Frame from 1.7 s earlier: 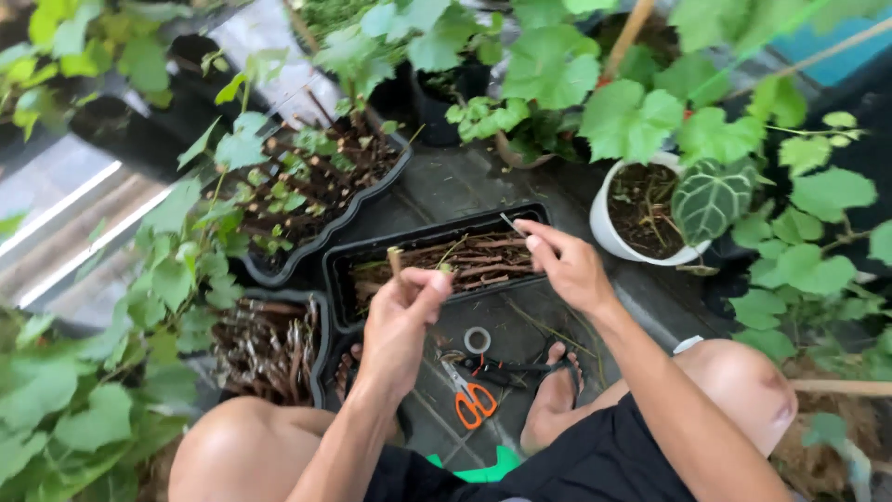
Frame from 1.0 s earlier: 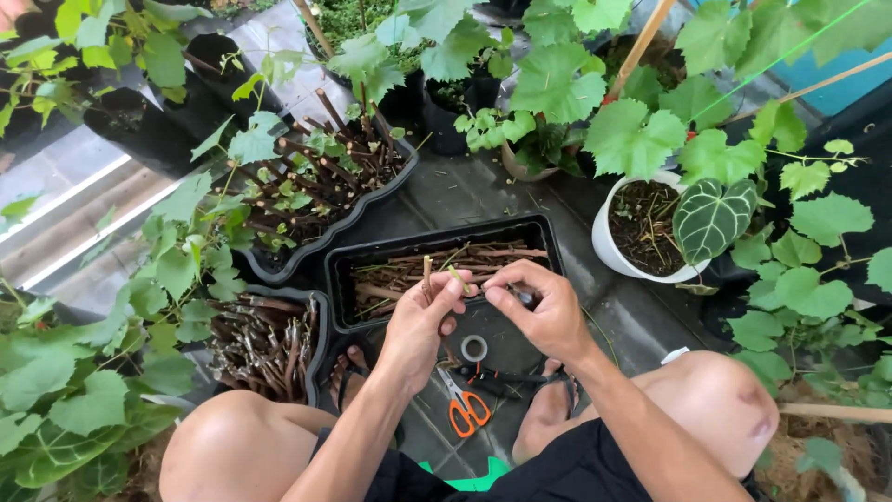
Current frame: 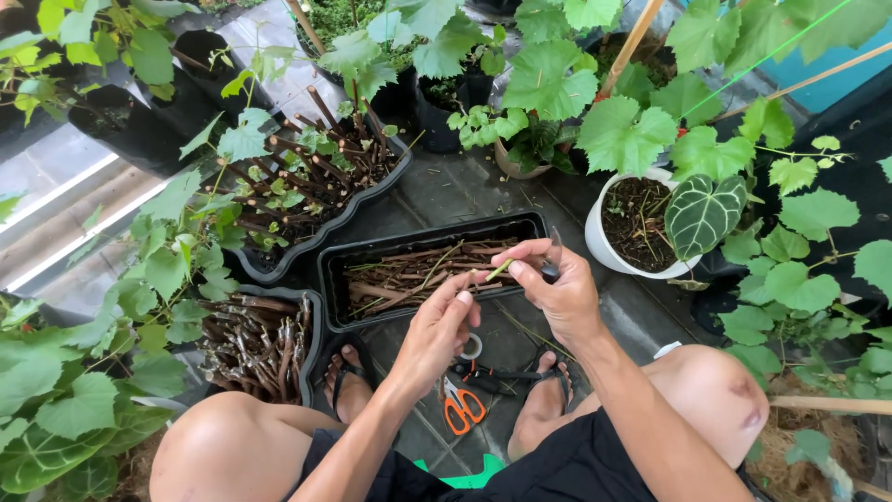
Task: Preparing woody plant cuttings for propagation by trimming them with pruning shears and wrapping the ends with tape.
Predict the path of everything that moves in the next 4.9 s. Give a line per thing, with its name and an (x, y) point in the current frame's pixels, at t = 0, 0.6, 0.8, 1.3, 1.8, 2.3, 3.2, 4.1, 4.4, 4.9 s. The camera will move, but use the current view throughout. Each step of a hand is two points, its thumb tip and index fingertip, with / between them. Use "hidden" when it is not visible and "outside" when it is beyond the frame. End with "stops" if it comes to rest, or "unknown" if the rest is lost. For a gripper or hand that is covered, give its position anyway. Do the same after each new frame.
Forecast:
short brown woody cutting: (466, 289) (469, 292) (472, 295) (471, 298) (468, 300) (468, 302) (457, 287) (396, 253) (389, 252) (370, 251)
short green bud cutting: (498, 271) (493, 271) (491, 274) (487, 277) (483, 282) (478, 286) (470, 271) (406, 238) (399, 237) (377, 234)
black-handled knife: (549, 266) (541, 264) (533, 271) (526, 272) (515, 278) (513, 286) (503, 256) (447, 312) (457, 317) (457, 317)
black pruning shears: (491, 376) (491, 376) (491, 376) (491, 376) (491, 376) (491, 376) (491, 376) (491, 376) (480, 373) (461, 368)
left hand: (464, 294)/(488, 280) (469, 301)/(490, 284) (470, 300)/(490, 283) (469, 299)/(497, 294) (470, 294)/(497, 299) (466, 295)/(489, 310) (456, 283)/(475, 300) (384, 253)/(411, 258) (377, 253)/(406, 258) (361, 253)/(392, 260)
right hand: (508, 264)/(509, 253) (504, 263)/(504, 251) (494, 267)/(494, 254) (491, 272)/(492, 260) (482, 280)/(483, 267) (477, 281)/(478, 270) (493, 270)/(487, 252) (465, 351)/(467, 352) (448, 378)/(457, 375) (464, 367)/(474, 366)

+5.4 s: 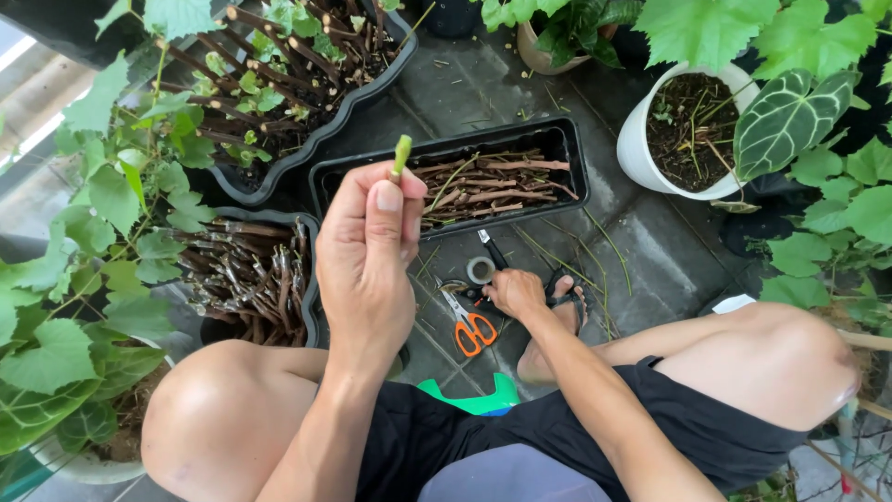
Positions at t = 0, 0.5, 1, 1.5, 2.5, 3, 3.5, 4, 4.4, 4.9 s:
short brown woody cutting: (394, 179) (387, 176) (385, 177) (386, 177) (523, 258) (538, 257) (532, 252) (525, 246) (495, 224) (481, 212)
short green bud cutting: (401, 153) (394, 149) (391, 152) (391, 149) (556, 256) (562, 254) (555, 249) (547, 241) (512, 207) (496, 188)
roll of white grafting tape: (479, 271) (479, 271) (479, 271) (481, 261) (502, 186) (509, 202) (507, 201) (514, 205) (502, 203) (508, 223)
black pruning shears: (479, 296) (481, 303) (494, 318) stops
left hand: (384, 184)/(427, 193) (376, 181)/(420, 187) (375, 184)/(419, 190) (377, 184)/(417, 191) (526, 258)/(533, 264) (533, 257)/(541, 265) (523, 252)/(531, 260) (521, 244)/(532, 252) (494, 220)/(515, 234) (473, 211)/(484, 211)
right hand: (488, 290)/(499, 290) (487, 308)/(493, 304) (474, 295)/(471, 292) (475, 275)/(488, 261) (530, 218)/(525, 184) (558, 203)/(546, 200) (558, 202)/(544, 174) (563, 190)/(551, 180) (516, 221)/(511, 222) (526, 248)/(536, 246)

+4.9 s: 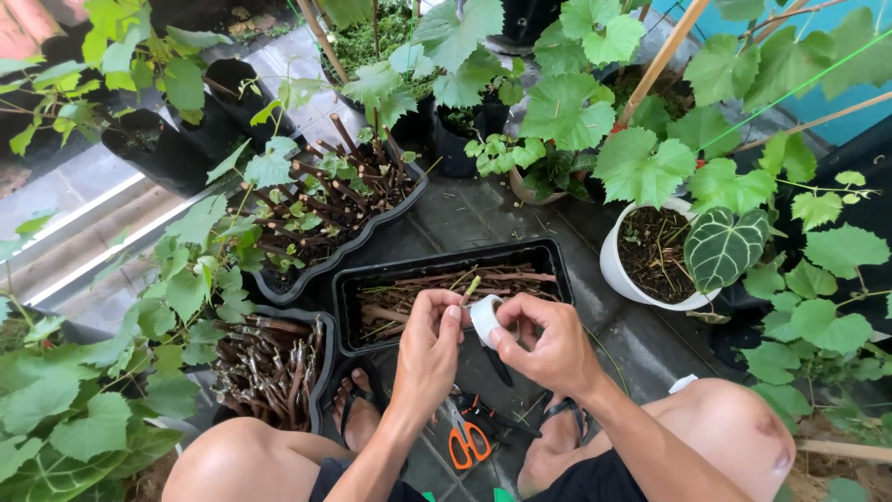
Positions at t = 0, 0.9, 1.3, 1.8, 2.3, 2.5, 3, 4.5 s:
short brown woody cutting: (460, 307) (465, 307) (488, 326) (500, 351) (461, 313) (471, 314) stops
short green bud cutting: (471, 289) (476, 290) (507, 318) (522, 345) (483, 294) (488, 299) (482, 299) (475, 290)
roll of white grafting tape: (489, 319) (488, 320) (499, 310) (497, 305) (484, 345) (500, 336) (517, 324) (519, 313)
left hand: (453, 306)/(463, 306) (462, 305)/(465, 317) (489, 323)/(488, 331) (500, 347)/(496, 357) (462, 308)/(468, 312) (468, 313)/(473, 321) (473, 314)/(485, 319) (481, 316)/(479, 307)
right hand: (494, 335)/(502, 335) (492, 332)/(506, 335) (519, 310)/(488, 317) (502, 314)/(492, 306) (512, 353)/(483, 347) (519, 331)/(490, 326) (509, 345)/(507, 330) (510, 335)/(512, 320)

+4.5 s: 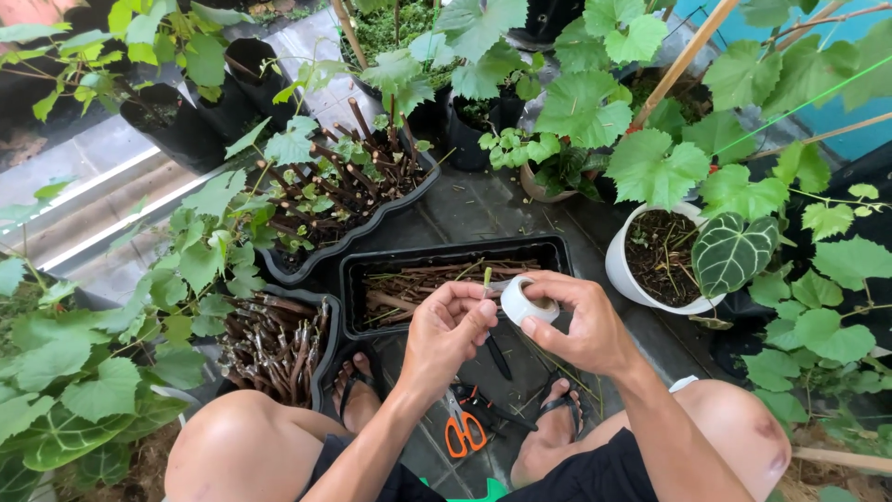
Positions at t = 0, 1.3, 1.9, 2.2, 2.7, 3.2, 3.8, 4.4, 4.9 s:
short brown woody cutting: (485, 297) (480, 305) (485, 306) (476, 303) (469, 301) (470, 300) (473, 299) (479, 299) (467, 292)
roll of white grafting tape: (528, 303) (528, 307) (521, 309) (517, 310) (515, 308) (505, 314) (508, 314) stops
left hand: (491, 303)/(489, 294) (483, 297)/(490, 294) (495, 310)/(491, 302) (479, 297)/(487, 292) (470, 290)/(477, 289) (465, 290)/(476, 293) (474, 296)/(484, 289) (484, 301)/(488, 302) (461, 286)/(480, 283)
right hand: (519, 322)/(521, 309) (520, 328)/(515, 313) (519, 327)/(505, 312) (515, 328)/(502, 315) (517, 325)/(504, 322) (517, 322)/(490, 343) (503, 314)/(514, 345) (510, 311)/(526, 339) (502, 316)/(524, 330)

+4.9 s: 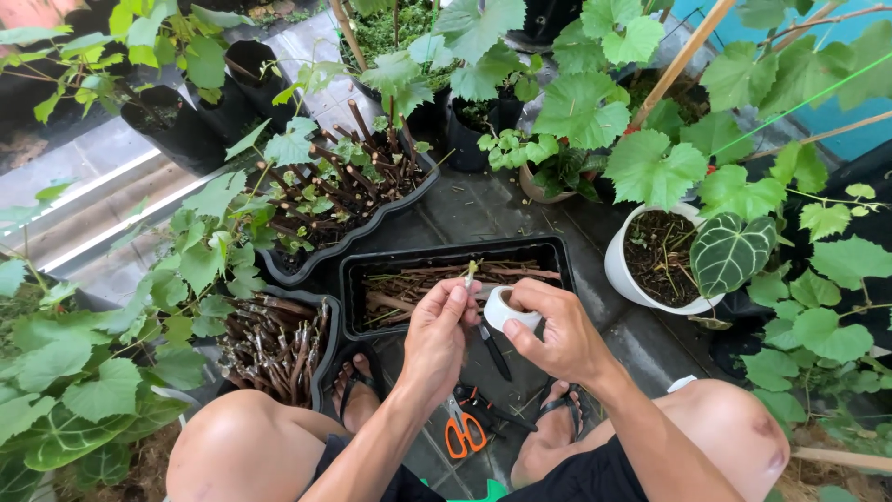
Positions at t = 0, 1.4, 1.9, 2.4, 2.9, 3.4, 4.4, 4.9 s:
short brown woody cutting: (466, 291) (471, 295) (471, 299) (477, 299) (476, 284) (468, 287) (432, 295) (336, 340)
short green bud cutting: (471, 271) (475, 272) (471, 281) (479, 283) (480, 270) (467, 273) (434, 284) (261, 311)
roll of white grafting tape: (511, 311) (513, 314) (506, 322) (506, 305) (503, 291) (542, 253) (509, 291) (483, 348)
left hand: (460, 285)/(479, 282) (468, 290)/(482, 290) (473, 291)/(482, 291) (475, 296)/(479, 300) (474, 283)/(476, 288) (468, 283)/(479, 296) (444, 299)/(460, 297) (278, 322)/(286, 325)
right hand: (500, 315)/(522, 328) (495, 325)/(527, 328) (486, 337)/(518, 335) (484, 312)/(516, 319) (483, 292)/(509, 303) (525, 248)/(543, 274) (499, 288)/(515, 293) (480, 352)/(491, 342)

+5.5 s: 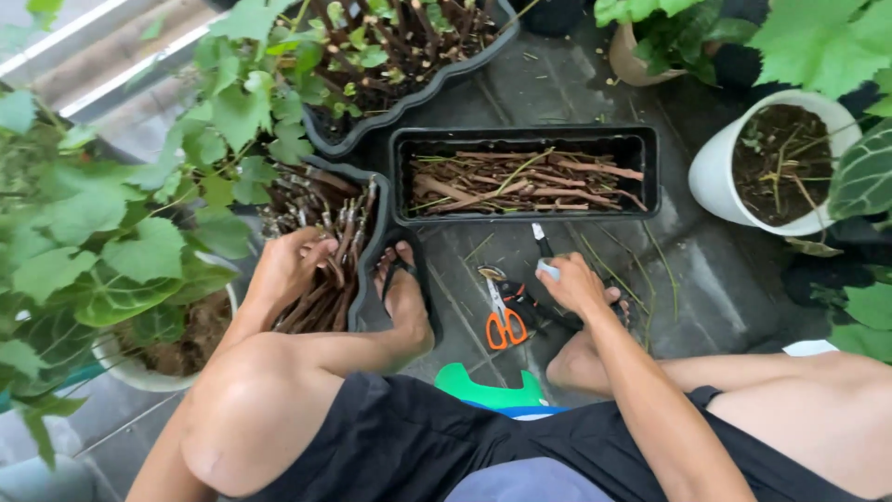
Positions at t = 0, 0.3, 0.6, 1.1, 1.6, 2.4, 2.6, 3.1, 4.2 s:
thin green stem piece: hidden hidden hidden hidden hidden (530, 244) (514, 251) (490, 278) hidden
left hand: (336, 244)/(328, 250) (339, 240)/(330, 233) (289, 227)/(297, 203) (512, 347)/(514, 281) (488, 308)/(486, 251) (479, 297)/(478, 252) (484, 283)/(485, 249) (475, 290)/(469, 292) (512, 308)/(512, 268)
right hand: (539, 273)/(548, 270) (543, 268)/(545, 256) (560, 265)/(572, 280) (579, 273)/(582, 279) (564, 245)/(567, 246) (549, 247)/(550, 242) (534, 251)/(531, 246) (499, 282)/(494, 275) (569, 221)/(571, 213)

